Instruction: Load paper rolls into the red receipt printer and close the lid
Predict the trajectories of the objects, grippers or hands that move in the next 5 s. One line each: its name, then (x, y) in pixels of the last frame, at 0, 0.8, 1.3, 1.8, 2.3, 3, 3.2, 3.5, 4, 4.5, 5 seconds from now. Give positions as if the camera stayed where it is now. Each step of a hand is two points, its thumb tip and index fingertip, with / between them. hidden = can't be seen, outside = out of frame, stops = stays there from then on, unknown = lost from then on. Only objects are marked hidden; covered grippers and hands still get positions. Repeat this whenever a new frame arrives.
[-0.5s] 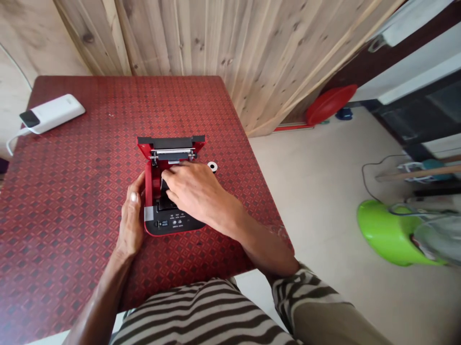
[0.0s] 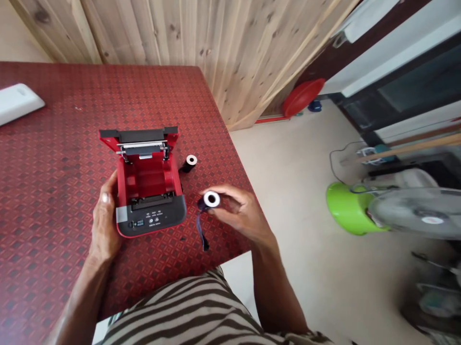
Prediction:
red receipt printer with black hinged lid: hidden (150, 185) (146, 189) (141, 191) (143, 190) (145, 188) (146, 190) (149, 185) (149, 189) stops
dark paper roll with white end: (210, 200) (189, 199) stops
dark paper roll with white end: (190, 163) (190, 161) (219, 161) (139, 184) (142, 182) (146, 187) (146, 187) hidden hidden hidden hidden
right hand: (207, 208)/(204, 192) (188, 170)/(189, 151) (209, 180)/(199, 150) (153, 188)/(142, 189) (151, 182)/(146, 190) (150, 216)/(144, 216) (150, 223)/(147, 215) (156, 222)/(151, 219) (155, 217)/(150, 212) (172, 216)/(166, 210) (207, 185)/(202, 183)

